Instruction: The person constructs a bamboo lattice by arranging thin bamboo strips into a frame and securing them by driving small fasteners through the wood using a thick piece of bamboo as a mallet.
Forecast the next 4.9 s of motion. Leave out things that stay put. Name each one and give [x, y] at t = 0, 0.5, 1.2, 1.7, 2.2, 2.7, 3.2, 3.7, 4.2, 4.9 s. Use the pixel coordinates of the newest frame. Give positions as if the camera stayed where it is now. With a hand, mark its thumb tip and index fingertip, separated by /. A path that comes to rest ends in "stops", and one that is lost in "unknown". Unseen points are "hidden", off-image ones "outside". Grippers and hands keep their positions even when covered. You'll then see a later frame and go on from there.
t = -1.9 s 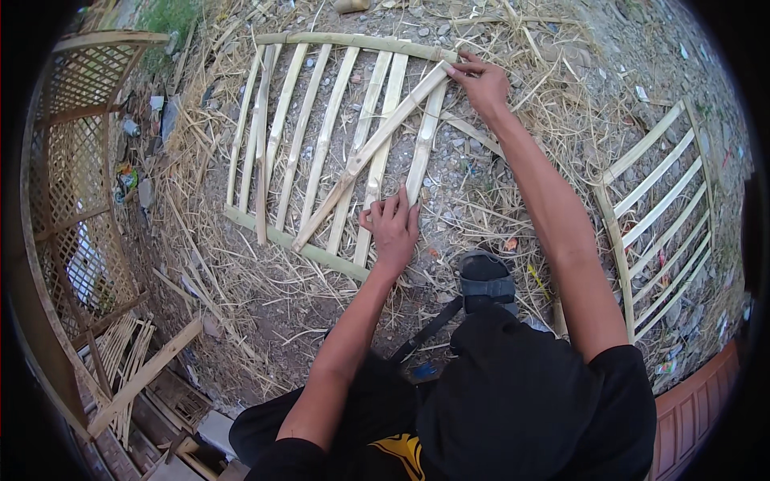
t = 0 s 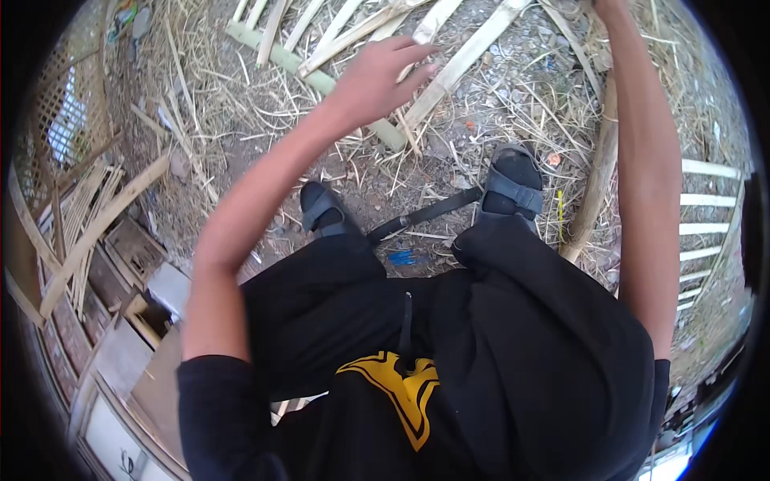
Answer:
large slatted bamboo frame: [379, 18] [414, 36] [445, 14] [442, 18] [464, 16] [479, 23] [468, 11] [458, 22] [428, 45] [380, 8]
wide tan bamboo strip: [373, 24] [428, 0] outside outside outside outside outside [443, 0] [419, 8] outside
left hand: [433, 71]/[435, 51] [329, 313]/[328, 322] [396, 293]/[399, 298] [405, 297]/[409, 300] [432, 315]/[436, 315] [487, 336]/[489, 335] [514, 326]/[530, 310] [508, 320]/[516, 308] [488, 326]/[489, 319] [273, 59]/[256, 58]

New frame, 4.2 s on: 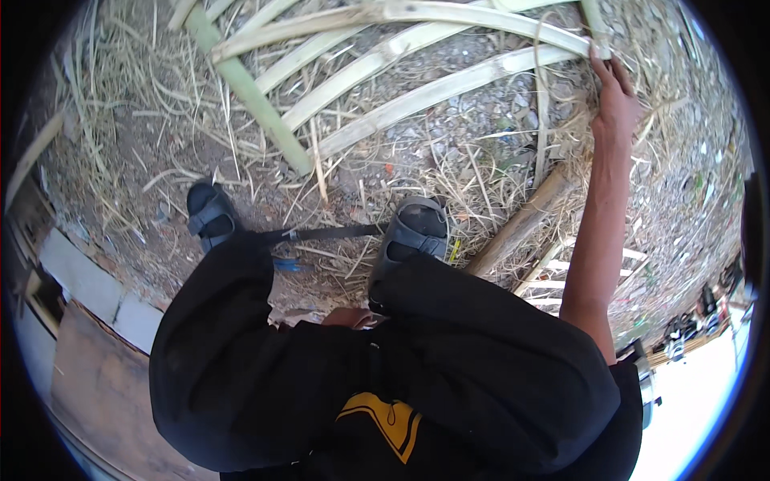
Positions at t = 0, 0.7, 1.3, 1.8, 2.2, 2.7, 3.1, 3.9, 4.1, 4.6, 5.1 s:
large slatted bamboo frame: [379, 42] outside outside outside stops
thick bamboo mallet: [523, 222] [523, 222] [523, 222] [523, 222] [523, 222] [507, 208] [509, 207] [495, 205] stops
wide tan bamboo strip: [397, 12] [423, 5] stops
left hand: [365, 325]/[366, 317] [184, 54]/[162, 47] [583, 34]/[574, 25] [586, 40]/[578, 29] [583, 35]/[577, 25] [582, 38]/[580, 27] [589, 47]/[584, 33] [579, 48]/[582, 38] [575, 49]/[582, 42] [570, 49]/[577, 47] [564, 47]/[572, 48]
right hand: [588, 51]/[604, 55] [569, 36]/[584, 42] [570, 42]/[583, 49] [606, 153]/[601, 139] [551, 228]/[555, 223] [483, 242]/[507, 242] [460, 248]/[489, 251] [454, 256]/[475, 259] stops

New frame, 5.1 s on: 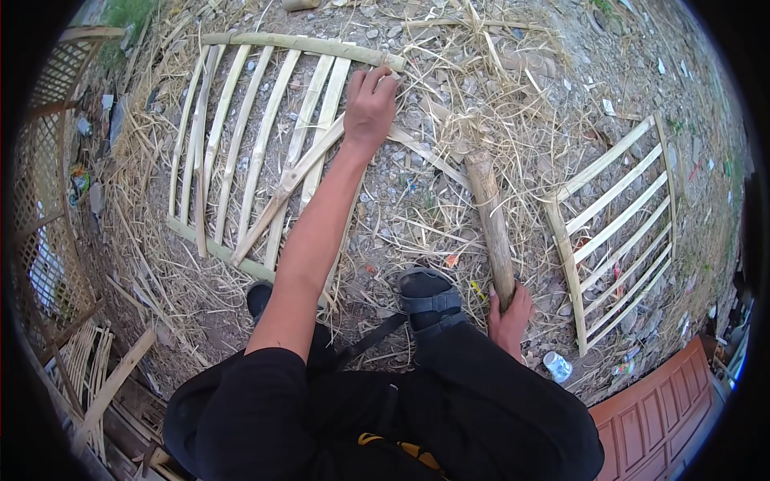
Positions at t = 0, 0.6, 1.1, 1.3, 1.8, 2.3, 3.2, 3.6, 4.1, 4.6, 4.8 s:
large slatted bamboo frame: [272, 152] [272, 152] [272, 152] [272, 152] [272, 152] [272, 152] [272, 152] [272, 152] [272, 152] [268, 149] [249, 147]
thick bamboo mallet: [492, 226] [495, 227] [497, 196] [472, 181] [449, 140] [430, 127] [463, 132] [509, 147] [508, 143] [510, 143] [502, 144]
wide tan bamboo strip: [303, 166] [303, 166] [303, 166] [303, 166] [303, 166] [303, 166] [303, 166] [303, 166] [303, 166] [298, 163] [281, 167]
left hand: [393, 88]/[393, 83] [394, 81]/[389, 76] [389, 72]/[381, 66] [390, 72]/[381, 66] [388, 73]/[382, 68] [385, 78]/[384, 75] [389, 77]/[384, 73] [390, 72]/[382, 70] [393, 65]/[386, 69] [391, 52]/[384, 56] [369, 35]/[362, 41]
right hand: [494, 293]/[515, 282] [501, 296]/[523, 285] [501, 280]/[513, 270] [487, 262]/[497, 255] [461, 225]/[480, 211] [456, 206]/[477, 188] [474, 211]/[491, 200] [505, 218]/[530, 206] [502, 215]/[530, 197] stops

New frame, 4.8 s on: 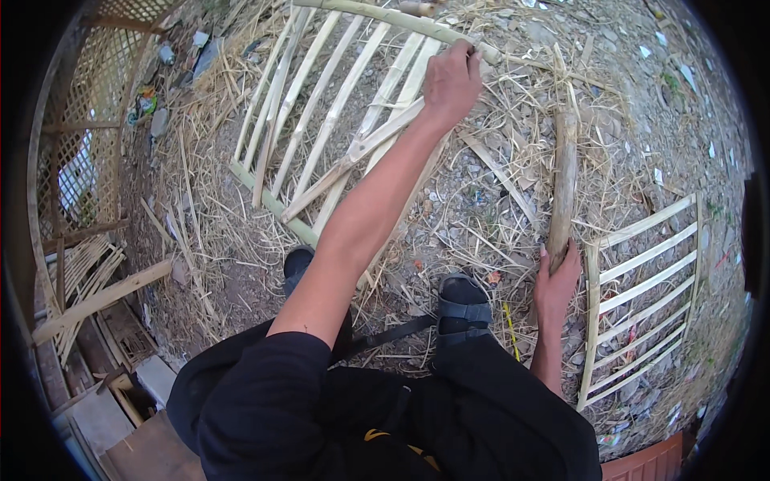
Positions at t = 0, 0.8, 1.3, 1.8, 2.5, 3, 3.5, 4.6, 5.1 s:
large slatted bamboo frame: [339, 118] [245, 90] [201, 62] [175, 23] outside [359, 78] [388, 98] [382, 102] [377, 102]
wide tan bamboo strip: [373, 141] [246, 87] [99, 55] hidden hidden [308, 114] [293, 138] stops
left hand: [481, 55]/[473, 58] outside unknown
right hand: [547, 251]/[573, 239] [546, 252]/[570, 238] [544, 251]/[567, 236] [539, 223]/[556, 206] [306, 30]/[343, 28] [349, 110]/[390, 122] [398, 128]/[428, 134] [403, 131]/[431, 135] [425, 138]/[429, 127]

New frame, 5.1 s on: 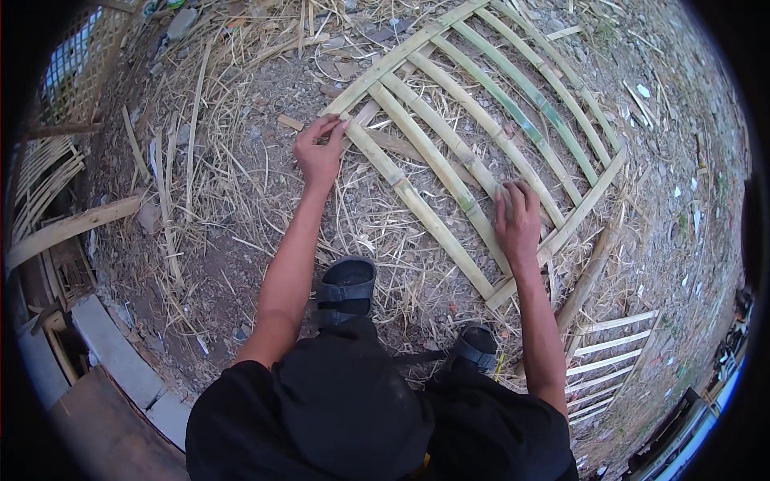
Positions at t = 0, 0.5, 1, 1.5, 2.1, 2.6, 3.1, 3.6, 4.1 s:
large slatted bamboo frame: [475, 138] [481, 142] [481, 142] [480, 137] [486, 144] [484, 145] [482, 147] [484, 148] [486, 156]
narrow pale bamboo strip: [367, 113] [367, 113] [367, 113] [360, 103] [350, 70] stops
small metal nail: [344, 120] [345, 121] [350, 144] [351, 138] [353, 132] [352, 128] [353, 127] [353, 125] [347, 126]
left hand: [344, 124]/[335, 116] [344, 125]/[338, 119] [342, 146]/[340, 145] [348, 163]/[339, 160] [351, 134]/[348, 128] [353, 130]/[353, 126] [355, 130]/[354, 122] [351, 129]/[352, 123] [348, 129]/[348, 119]
right hand: [502, 196]/[510, 188] [556, 319]/[575, 320] [529, 298]/[554, 287] [458, 265]/[474, 251] stops

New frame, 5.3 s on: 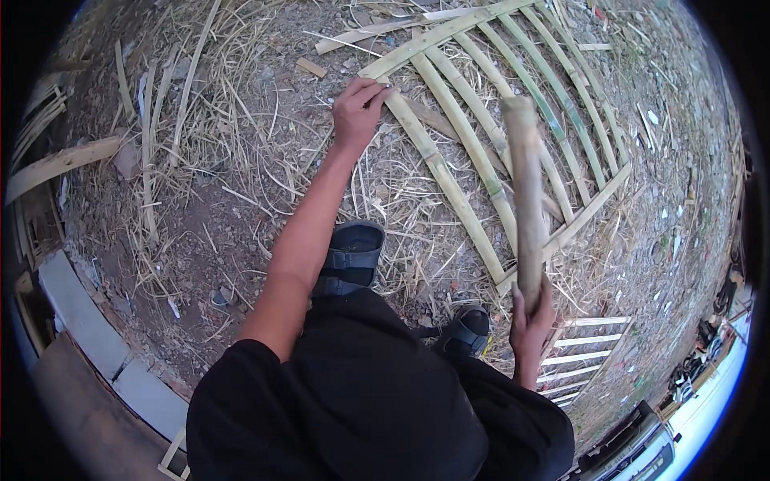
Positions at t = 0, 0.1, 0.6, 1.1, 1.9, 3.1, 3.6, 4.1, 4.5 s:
thick bamboo mallet: [527, 198] [472, 170] [432, 149] [442, 138] [424, 122] [424, 138] [452, 112] [430, 109] [423, 114]
right hand: [519, 292]/[541, 278] [487, 265]/[510, 240] [459, 234]/[484, 201] [465, 232]/[490, 203] [455, 229]/[482, 199] [453, 228]/[478, 200] [470, 219]/[492, 197] [463, 220]/[489, 192] [455, 223]/[480, 198]

